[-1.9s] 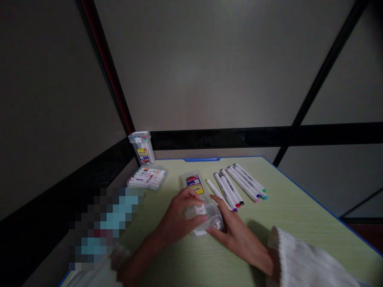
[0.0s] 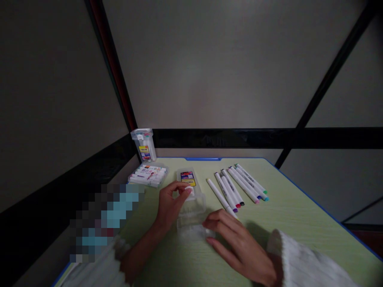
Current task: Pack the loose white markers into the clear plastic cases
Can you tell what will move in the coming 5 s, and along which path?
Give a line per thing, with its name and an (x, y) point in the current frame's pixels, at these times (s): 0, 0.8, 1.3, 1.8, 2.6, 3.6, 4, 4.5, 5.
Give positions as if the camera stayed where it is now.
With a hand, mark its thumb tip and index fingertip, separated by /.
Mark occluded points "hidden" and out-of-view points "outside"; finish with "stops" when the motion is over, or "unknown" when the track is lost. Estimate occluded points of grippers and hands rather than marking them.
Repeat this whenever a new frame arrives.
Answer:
clear plastic marker case with hinged lid: (191, 197) (191, 192) (191, 189) (191, 187) (191, 180) stops
white marker with yellow ends: (220, 197) (220, 197) (220, 197) (216, 192) (216, 198) (217, 185) (211, 194) (209, 205) (215, 210)
left hand: (190, 189)/(190, 187) (187, 191)/(181, 171) unknown
right hand: (210, 240)/(201, 232) (213, 222)/(213, 232) (225, 221)/(211, 213) (227, 210)/(219, 202) (226, 214)/(218, 208) (226, 206)/(224, 196) (225, 213)/(218, 204) (222, 217)/(214, 212) (223, 227)/(218, 216)

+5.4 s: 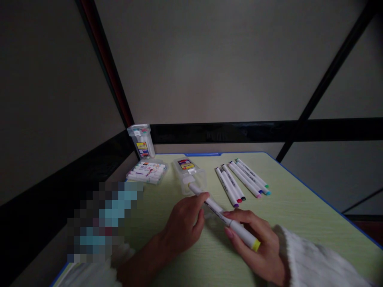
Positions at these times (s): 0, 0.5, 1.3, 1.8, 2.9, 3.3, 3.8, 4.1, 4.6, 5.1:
white marker with yellow ends: (221, 214) (220, 212) (234, 206) (227, 211) (207, 211) (206, 208) (204, 201) (204, 199) (201, 192) (201, 188)
left hand: (201, 210)/(210, 196) (200, 210)/(209, 196) (198, 201)/(200, 190) (227, 252)/(226, 234) (223, 237)/(223, 236) (219, 230)/(221, 227) (216, 224)/(218, 221) (215, 224)/(219, 216) (211, 217)/(214, 210) (211, 216)/(213, 196)
right hand: (227, 227)/(223, 221) (225, 225)/(226, 224) (250, 206)/(247, 203) (227, 193)/(221, 196) (210, 212)/(213, 226) (209, 214)/(205, 220) (214, 222)/(212, 220) (216, 228)/(213, 223) (215, 232)/(211, 225) (213, 233)/(208, 226)

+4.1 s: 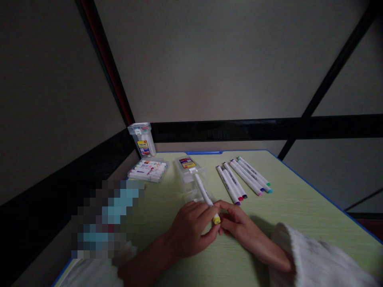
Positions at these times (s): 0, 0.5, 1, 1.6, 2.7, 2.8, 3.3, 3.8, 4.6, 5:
white marker with yellow ends: (206, 197) (202, 190) (203, 186) (199, 182) (197, 179) stops
left hand: (216, 222)/(221, 213) (212, 215)/(215, 207) (212, 213)/(215, 194) (212, 214)/(215, 197) (212, 215)/(215, 215) (212, 215)/(215, 216) (212, 215)/(214, 218) stops
right hand: (217, 226)/(214, 220) (217, 230)/(212, 223) (214, 230)/(210, 223) stops

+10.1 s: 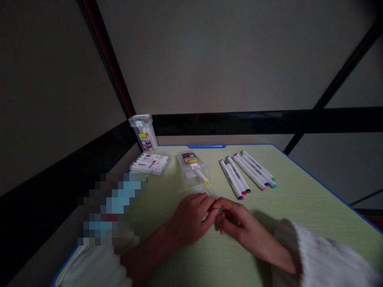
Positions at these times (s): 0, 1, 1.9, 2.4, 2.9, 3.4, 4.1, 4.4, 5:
white marker with purple ends: (229, 179) (229, 179) (229, 179) (229, 179) (228, 173) (224, 178) (224, 178) (229, 167) (221, 176)
left hand: (215, 209)/(216, 210) (209, 199)/(213, 181) (203, 195)/(208, 185) (206, 202)/(211, 206) (207, 203)/(211, 208) (208, 205)/(212, 210) (209, 206)/(214, 212) (210, 206)/(213, 212) (201, 200)/(196, 182)
right hand: (217, 219)/(212, 219) (215, 219)/(208, 220) (218, 218)/(211, 220) (229, 203)/(223, 205) (238, 189)/(234, 185) (236, 194)/(230, 188) (239, 192)/(228, 180) (239, 187)/(231, 170) (242, 201)/(232, 181)

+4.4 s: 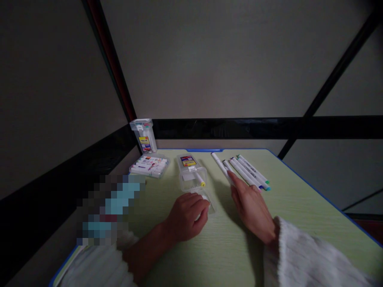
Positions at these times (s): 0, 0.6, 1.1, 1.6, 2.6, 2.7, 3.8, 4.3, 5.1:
white marker with purple ends: (224, 171) (217, 178) (204, 196) (216, 208) (220, 211) (221, 212) (229, 209) (224, 207) (212, 199)
left hand: (206, 207)/(209, 213) (198, 201)/(193, 184) (183, 192)/(182, 178) (192, 193)/(193, 208) (217, 220)/(209, 215) (218, 220)/(209, 216) (214, 213)/(212, 204) (202, 197)/(208, 191) (201, 201)/(212, 194)
right hand: (234, 189)/(227, 174) (236, 202)/(226, 183) (226, 217)/(215, 204) (243, 206)/(236, 215) (237, 191)/(250, 216) (238, 193)/(249, 217) (232, 203)/(236, 214) (224, 210)/(225, 211) (220, 210)/(213, 204)

